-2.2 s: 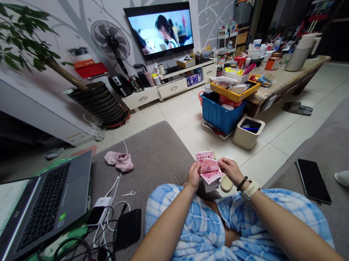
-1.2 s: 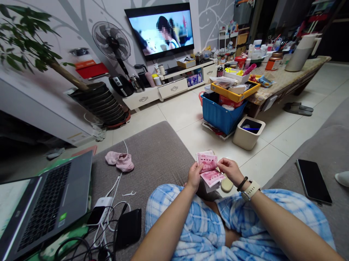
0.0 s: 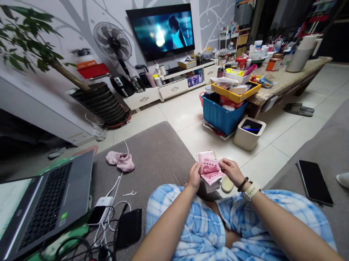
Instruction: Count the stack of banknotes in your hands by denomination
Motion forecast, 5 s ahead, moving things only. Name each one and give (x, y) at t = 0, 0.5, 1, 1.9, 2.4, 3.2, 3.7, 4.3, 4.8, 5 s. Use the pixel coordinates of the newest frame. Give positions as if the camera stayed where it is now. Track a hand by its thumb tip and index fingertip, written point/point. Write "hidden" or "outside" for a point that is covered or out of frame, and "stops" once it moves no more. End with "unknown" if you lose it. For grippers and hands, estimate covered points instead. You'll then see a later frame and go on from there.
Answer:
left hand: (201, 163)/(202, 165) (204, 163)/(204, 169) (206, 163)/(207, 167) (207, 166)/(206, 165) (207, 167)/(207, 165) (202, 162)/(205, 164) (202, 162)/(205, 164) (204, 164)/(206, 163) (208, 167)/(207, 164) (205, 164)/(207, 164)
right hand: (219, 163)/(220, 168) (223, 165)/(223, 168) (225, 166)/(225, 168) (221, 162)/(222, 163) stops

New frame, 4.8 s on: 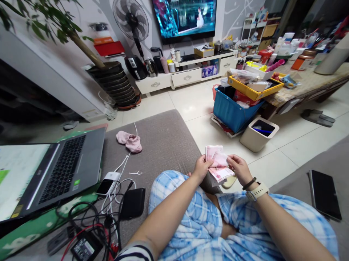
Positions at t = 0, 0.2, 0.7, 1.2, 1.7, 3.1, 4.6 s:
left hand: (215, 160)/(213, 157) (213, 157)/(213, 157) (211, 155)/(211, 159) (211, 156)/(213, 155) (213, 159)/(212, 158) (211, 155)/(212, 157) (210, 155)/(212, 157)

